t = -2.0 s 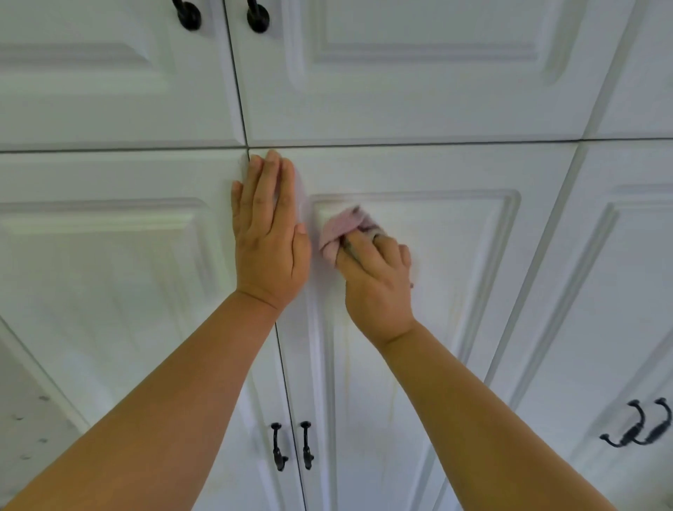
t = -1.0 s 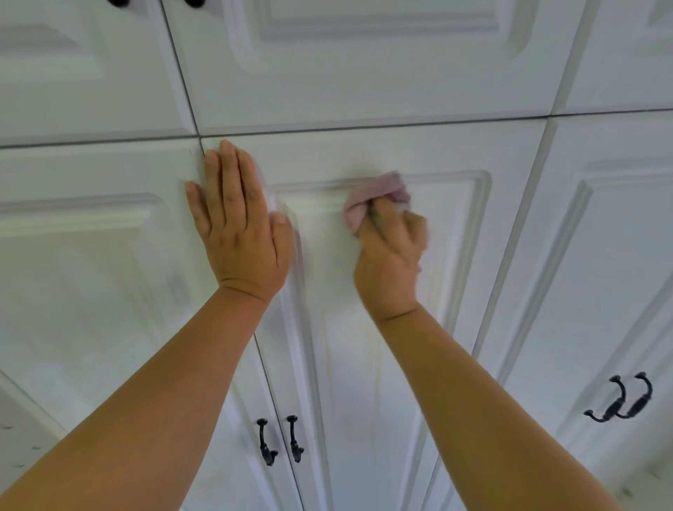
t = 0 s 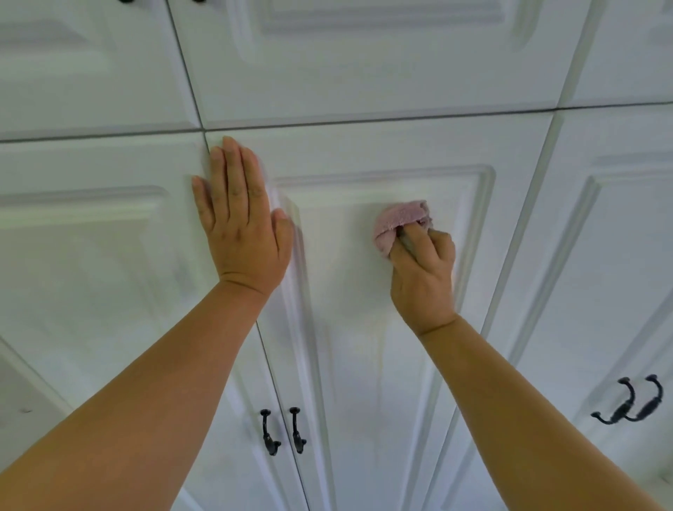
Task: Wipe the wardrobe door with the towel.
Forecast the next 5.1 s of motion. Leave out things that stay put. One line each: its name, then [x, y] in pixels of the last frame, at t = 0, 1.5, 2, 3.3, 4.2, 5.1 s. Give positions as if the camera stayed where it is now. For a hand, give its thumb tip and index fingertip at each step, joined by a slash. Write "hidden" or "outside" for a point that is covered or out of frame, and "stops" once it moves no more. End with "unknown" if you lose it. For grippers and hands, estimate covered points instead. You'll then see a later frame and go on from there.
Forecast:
pink and grey towel: [401, 222] [413, 267] [383, 257] [349, 394] [338, 448] [325, 451]
left hand: [268, 202]/[236, 149] [270, 242]/[248, 181] [267, 295]/[262, 244] [294, 376]/[309, 384] [325, 410]/[341, 412] [316, 381]/[333, 407]
right hand: [403, 247]/[386, 227] [390, 283]/[377, 280] [395, 290]/[377, 287] [397, 384]/[380, 376] [379, 417]/[372, 399] [340, 435]/[334, 415]

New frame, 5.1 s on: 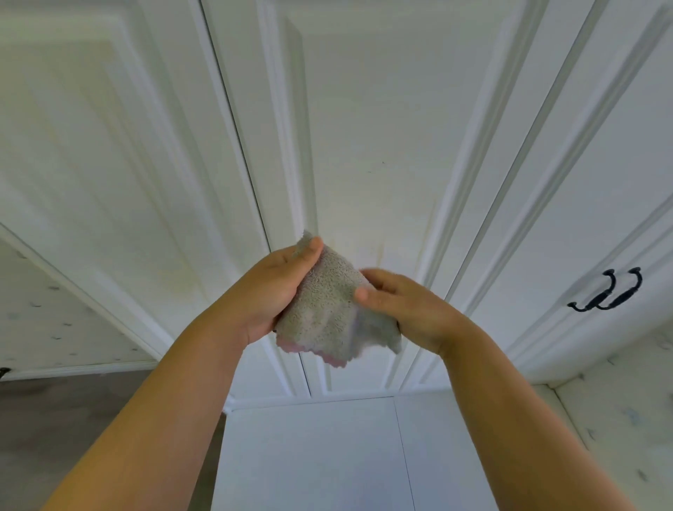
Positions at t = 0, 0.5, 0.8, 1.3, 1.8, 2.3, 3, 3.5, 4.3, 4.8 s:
pink and grey towel: [331, 306] [333, 212] [319, 45] [334, 162] [332, 98] [347, 133] [336, 200] [398, 152] [450, 164] [438, 190]
left hand: [323, 239]/[338, 270] [293, 194]/[288, 188] [260, 139]/[262, 132] [259, 109]/[272, 94] [264, 105]/[263, 72] [266, 168]/[262, 131] [266, 174]/[255, 133] [292, 181]/[290, 138] [289, 171]/[290, 136] [289, 188]/[299, 160]
right hand: [346, 290]/[338, 282] [329, 174]/[340, 185] [303, 77]/[289, 65] [308, 199]/[296, 160] [291, 140]/[286, 92] [319, 159]/[301, 112] [311, 223]/[296, 194] [364, 168]/[367, 127] [415, 172]/[440, 133] [402, 198]/[417, 163]

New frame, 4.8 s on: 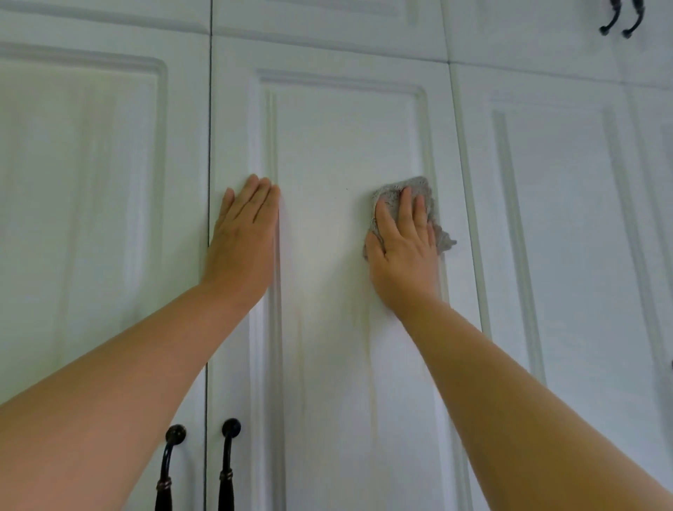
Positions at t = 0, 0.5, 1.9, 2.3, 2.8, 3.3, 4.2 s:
pink and grey towel: [407, 214] [413, 250] [387, 322] [409, 347] [425, 361] [427, 379] [411, 210]
left hand: [249, 227]/[265, 187] [243, 259]/[264, 222] [263, 320]/[272, 275] [255, 328]/[266, 279] [258, 323]/[267, 279] [260, 323]/[268, 279] [262, 298]/[273, 252]
right hand: [375, 231]/[379, 195] [380, 264]/[389, 227] [360, 353]/[360, 310] [377, 375]/[384, 328] [394, 383]/[408, 337] [395, 401]/[410, 352] [374, 223]/[396, 184]

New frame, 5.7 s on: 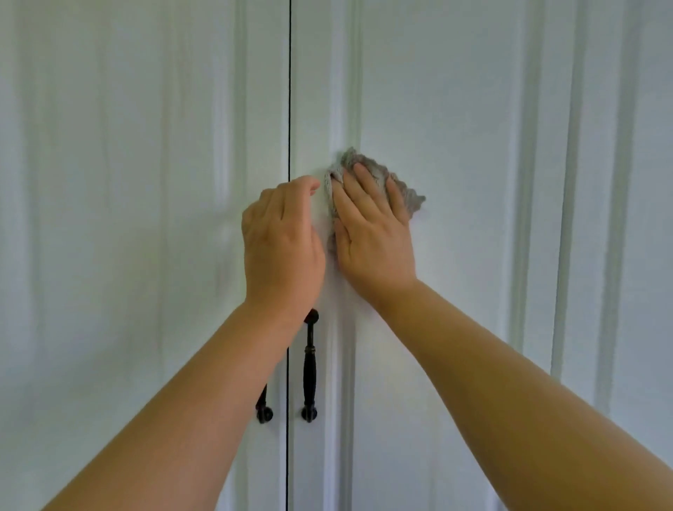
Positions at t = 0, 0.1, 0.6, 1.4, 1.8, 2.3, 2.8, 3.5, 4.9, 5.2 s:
pink and grey towel: [371, 192] [370, 238] [385, 389] [401, 356] [482, 354] [485, 368] [441, 377] [491, 487] [481, 435] outside
left hand: [291, 220]/[309, 184] [290, 264]/[310, 229] [348, 364]/[344, 319] [326, 362]/[344, 324] [325, 363]/[341, 324] [326, 358]/[343, 325] [328, 359]/[343, 327] [324, 357]/[340, 323] [349, 457]/[358, 416] [340, 496]/[348, 457]
right hand: [345, 213]/[338, 175] [345, 262]/[338, 225] [344, 418]/[342, 378] [372, 383]/[368, 349] [450, 361]/[464, 325] [454, 380]/[465, 344] [407, 402]/[404, 366] [465, 490]/[472, 447] [461, 458]/[462, 414] outside

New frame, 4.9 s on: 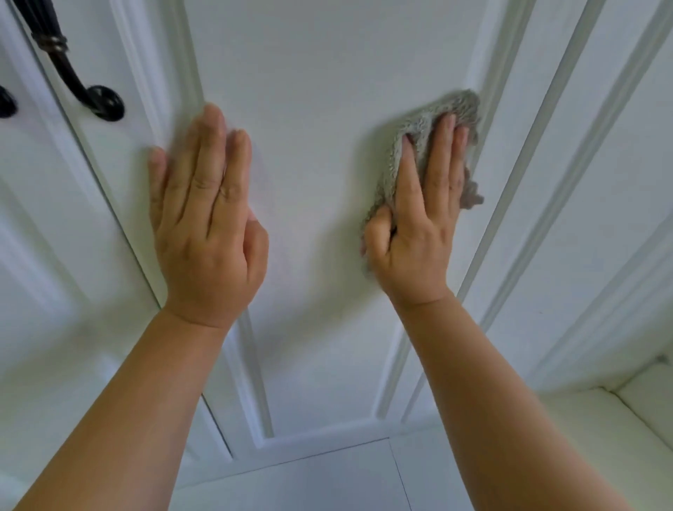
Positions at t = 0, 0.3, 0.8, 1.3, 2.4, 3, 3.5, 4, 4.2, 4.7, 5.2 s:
pink and grey towel: [426, 163] [371, 302] [354, 248] [243, 151] [192, 277] [283, 305] [294, 432] [406, 407] [383, 469] [361, 458] [328, 468]
left hand: [219, 197]/[222, 127] [219, 252]/[220, 200] [212, 342]/[225, 294] [176, 360]/[184, 303] [147, 374]/[159, 329] [185, 409]/[208, 376] [239, 448]/[255, 433] [286, 455]/[304, 444] [312, 457]/[320, 461] [345, 462]/[356, 453] [302, 437]/[319, 438]
right hand: [392, 200]/[402, 135] [338, 325]/[333, 295] [324, 278]/[321, 232] [217, 196]/[192, 128] [186, 307]/[142, 283] [264, 331]/[243, 304] [298, 452]/[265, 437] [418, 430]/[382, 408] [396, 471]/[360, 447] [369, 432]/[347, 431] [371, 478]/[354, 455]

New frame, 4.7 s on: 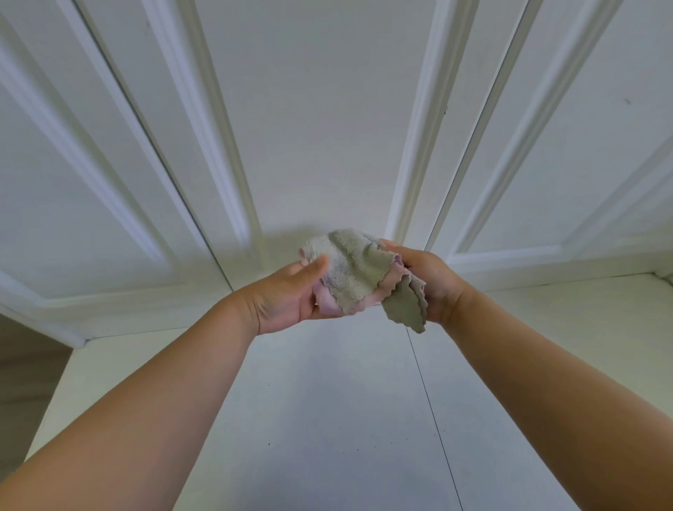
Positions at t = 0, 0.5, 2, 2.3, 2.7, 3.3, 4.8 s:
pink and grey towel: [363, 274] [325, 283] [429, 133] [422, 148] [417, 207] [375, 277] [383, 280]
left hand: [340, 257]/[358, 274] [295, 245]/[315, 252] [330, 177]/[339, 161] [326, 181]/[336, 160] [315, 190]/[328, 118] [276, 245]/[292, 197] [257, 301]/[267, 269]
right hand: [375, 252]/[350, 252] [373, 295]/[357, 283] [416, 144]/[420, 132] [405, 181]/[411, 150] [412, 220]/[414, 216] [390, 268]/[391, 276] [378, 270]/[383, 277]

